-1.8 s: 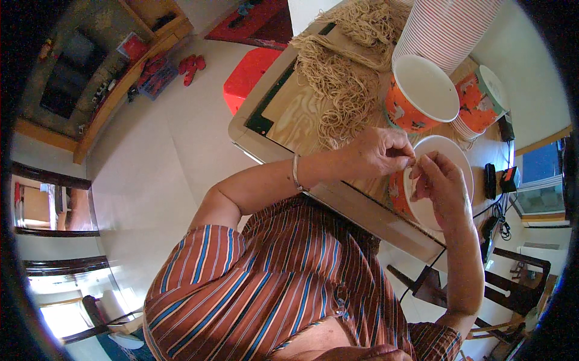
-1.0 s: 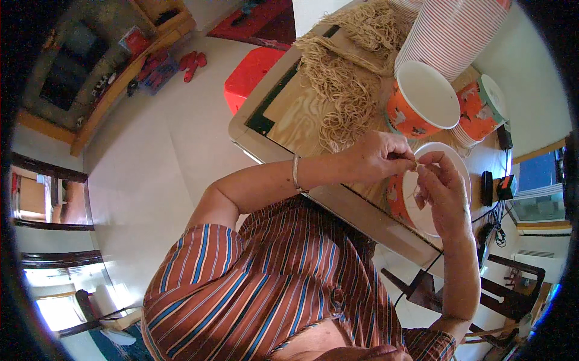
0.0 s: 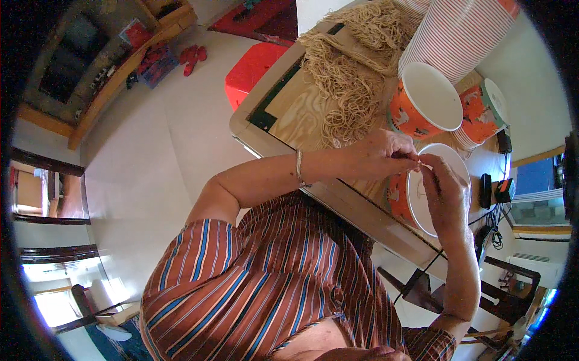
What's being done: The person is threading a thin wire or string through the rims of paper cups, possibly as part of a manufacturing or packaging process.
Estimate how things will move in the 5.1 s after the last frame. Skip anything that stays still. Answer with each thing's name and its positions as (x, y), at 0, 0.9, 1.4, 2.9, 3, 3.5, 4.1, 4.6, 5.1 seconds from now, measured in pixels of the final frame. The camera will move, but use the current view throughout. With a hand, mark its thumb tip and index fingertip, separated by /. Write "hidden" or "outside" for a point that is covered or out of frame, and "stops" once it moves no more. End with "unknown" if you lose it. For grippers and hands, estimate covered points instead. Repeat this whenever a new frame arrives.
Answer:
orange paper cup: (430, 190) (430, 190) (430, 190) (430, 190) (430, 190) (430, 190) (432, 179) (422, 175) (426, 178)
piece of beige string: (421, 168) (418, 168) (413, 167) (419, 172) (421, 177) (424, 182) (434, 190) (433, 194) (446, 172)
left hand: (414, 172)/(414, 165) (406, 169)/(412, 165) (399, 171)/(401, 166) (408, 178)/(409, 173) (409, 178)/(409, 174) (405, 183)/(410, 181) (400, 200)/(406, 196) (425, 240)/(437, 230) (443, 171)/(457, 160)
right hand: (427, 170)/(425, 163) (430, 167)/(429, 164) (426, 170)/(427, 167) (427, 171)/(431, 163) (432, 175)/(436, 162) (441, 171)/(447, 163) (454, 190)/(455, 184) (432, 173)/(425, 170) (467, 164)/(454, 180)

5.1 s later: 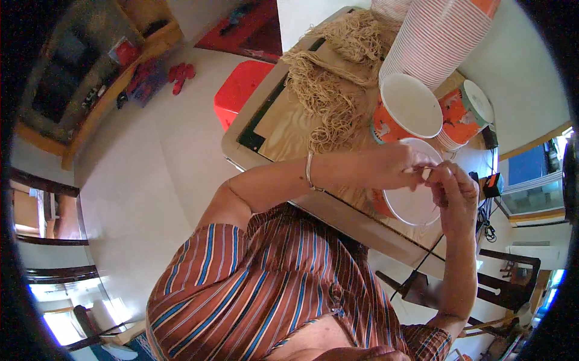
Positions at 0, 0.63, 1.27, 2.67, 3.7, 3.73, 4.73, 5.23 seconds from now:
orange paper cup: (407, 184) (417, 180) (419, 183) (418, 183) (420, 182) (420, 182) (419, 177) (419, 177)
piece of beige string: (425, 177) (397, 138) (424, 163) (420, 164) (421, 172) (421, 172) (410, 175) (405, 192)
left hand: (422, 177)/(435, 165) (383, 129)/(396, 123) (408, 161)/(421, 147) (411, 160)/(411, 152) (421, 171)/(410, 164) (421, 172)/(410, 164) (400, 173)/(403, 166) (388, 152)/(392, 141)
right hand: (445, 167)/(433, 183) (435, 180)/(441, 168) (430, 173)/(424, 174) (421, 169)/(421, 171) (418, 176)/(423, 177) (418, 176)/(422, 178) (412, 184)/(416, 179) (414, 174)/(412, 178)

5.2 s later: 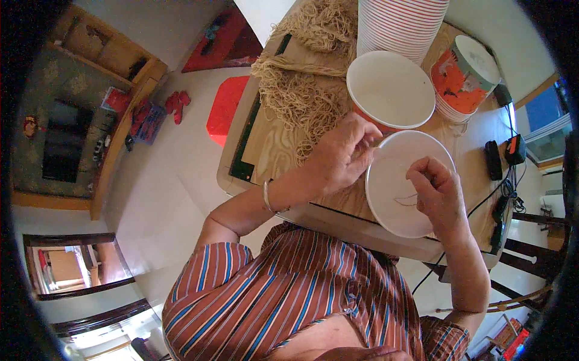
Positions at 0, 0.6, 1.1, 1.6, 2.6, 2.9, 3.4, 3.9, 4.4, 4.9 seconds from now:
orange paper cup: (409, 184) (422, 202) (422, 202) (422, 202) (423, 203) (423, 203) (424, 200) (421, 200) (414, 200) (408, 199)
piece of beige string: (404, 198) (400, 178) (398, 177) (398, 177) (396, 177) (395, 175) (392, 173) (383, 163) (388, 167) (398, 159)
left hand: (376, 155)/(378, 143) (380, 185)/(385, 154) (382, 186)/(387, 159) (381, 187)/(388, 161) (381, 188)/(388, 161) (378, 182)/(387, 165) (383, 173)/(388, 165) (366, 152)/(370, 152) (400, 163)/(405, 157) (411, 162)/(411, 155)
right hand: (412, 174)/(411, 179) (408, 181)/(405, 189) (407, 179)/(404, 186) (403, 178)/(402, 183) (401, 178)/(396, 183) (400, 176)/(397, 181) (403, 174)/(394, 181) (393, 179)/(387, 185) (387, 176)/(381, 183) (392, 180)/(390, 166)

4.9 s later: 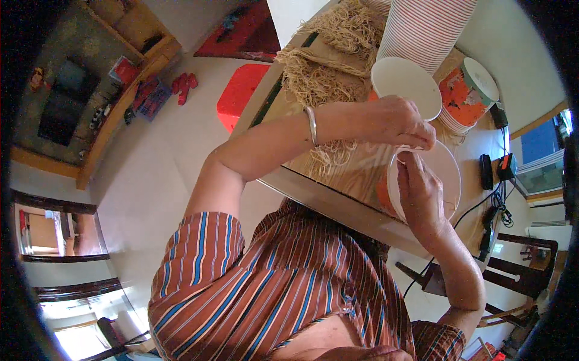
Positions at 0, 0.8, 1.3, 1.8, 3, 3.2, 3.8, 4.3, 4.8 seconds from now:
orange paper cup: (420, 184) (428, 182) (427, 187) (429, 190) (434, 183) stops
piece of beige string: (412, 149) (423, 143) (421, 171) (418, 175) (415, 155) (414, 155) (415, 156) (414, 162) (412, 158)
left hand: (425, 151)/(424, 146) (422, 145)/(426, 138) (408, 178)/(415, 171) (408, 182)/(410, 175) (412, 156)/(410, 155) (410, 157)/(409, 157) (407, 154)/(409, 158) (408, 166)/(406, 161) (404, 159)/(404, 158)
right hand: (404, 168)/(404, 155) (411, 158)/(417, 159) (417, 153)/(414, 165) (414, 155)/(410, 169) (417, 160)/(421, 158) (417, 160)/(418, 153) (419, 160)/(421, 158) (416, 158)/(415, 161) (416, 159)/(413, 161)

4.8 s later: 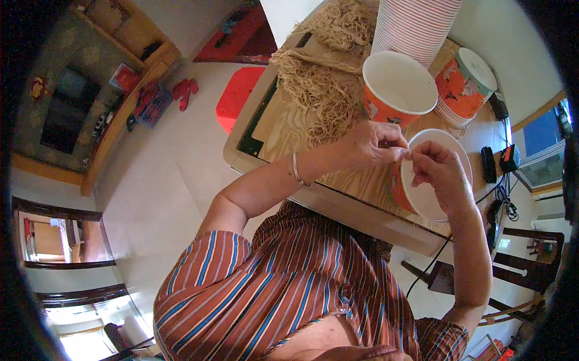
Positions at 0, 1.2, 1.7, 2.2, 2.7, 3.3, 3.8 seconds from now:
piece of beige string: (409, 153) (412, 152) (413, 152) (413, 147) (414, 146) (416, 148) (418, 144)
left hand: (401, 155)/(402, 154) (408, 157)/(407, 157) (409, 154)/(408, 153) (406, 149)/(409, 152) (411, 154)/(410, 152) stops
right hand: (413, 154)/(411, 157) (417, 153)/(419, 151) (417, 148)/(418, 153) (418, 152)/(418, 147) (417, 154)/(419, 148) (418, 153)/(419, 148) (420, 151)/(424, 147)

